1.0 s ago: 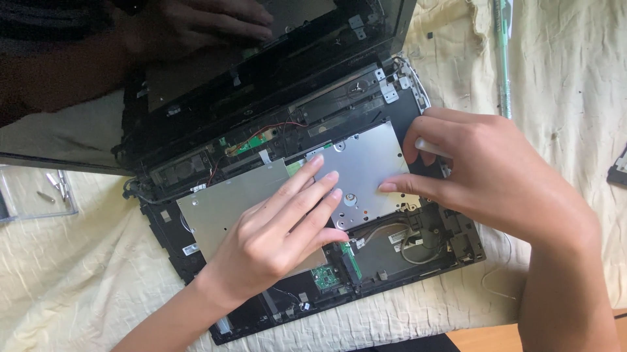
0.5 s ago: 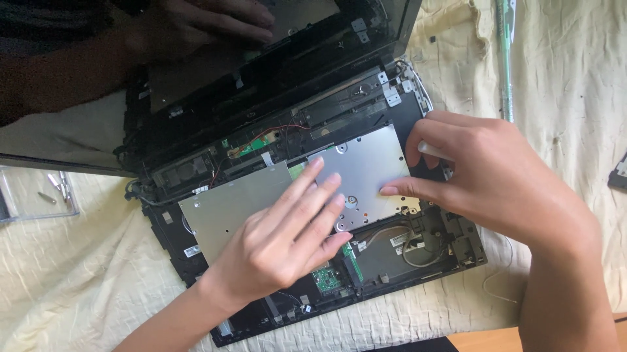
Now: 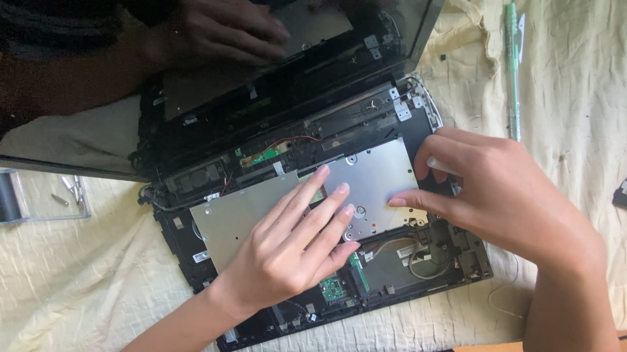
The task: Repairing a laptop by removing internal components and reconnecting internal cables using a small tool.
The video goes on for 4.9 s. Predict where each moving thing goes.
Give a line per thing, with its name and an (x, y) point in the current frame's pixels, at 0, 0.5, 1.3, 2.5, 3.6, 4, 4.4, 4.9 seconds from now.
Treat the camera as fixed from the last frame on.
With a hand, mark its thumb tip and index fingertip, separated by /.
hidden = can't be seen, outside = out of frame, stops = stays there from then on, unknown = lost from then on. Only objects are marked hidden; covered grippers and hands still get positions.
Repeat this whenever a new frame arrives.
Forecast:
white precision screwdriver: (443, 166) (443, 166) (439, 165) (442, 163) (441, 164) (449, 165) (502, 113) (432, 92)
left hand: (359, 238)/(348, 210) (361, 239)/(336, 202) (359, 237)/(333, 203) (354, 243)/(366, 208) (358, 241)/(376, 202) (363, 247)/(377, 201) (362, 244)/(372, 203) (356, 245)/(369, 205)
right hand: (392, 204)/(428, 185) (395, 204)/(430, 185) (393, 202)/(432, 184) (390, 208)/(429, 181) (397, 210)/(433, 180) (415, 190)/(435, 173) (542, 78)/(479, 93) (424, 79)/(427, 89)

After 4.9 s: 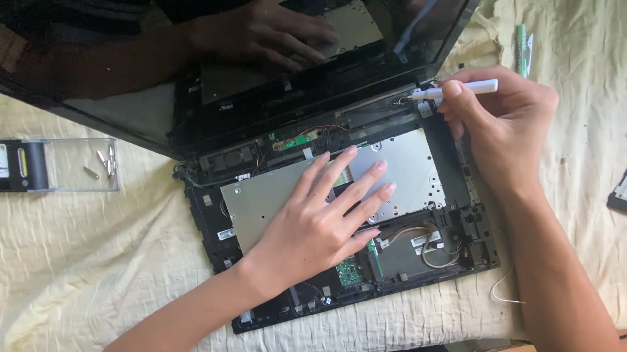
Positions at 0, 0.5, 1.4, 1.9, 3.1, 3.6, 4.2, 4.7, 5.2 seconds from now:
white precision screwdriver: (451, 90) (456, 88) (448, 90) (447, 89) (446, 90) (455, 91) (461, 136) (423, 121) (422, 122)
small dark screw: hidden hidden hidden hidden (399, 99) (404, 93) (399, 157) (377, 144) (376, 145)
right hand: (445, 78)/(446, 88) (455, 76)/(447, 80) (449, 80)/(442, 84) (444, 82)/(442, 85) (440, 84)/(439, 82) (453, 89)/(447, 86) (435, 139)/(445, 132) (400, 119)/(410, 124) (402, 114)/(414, 127)

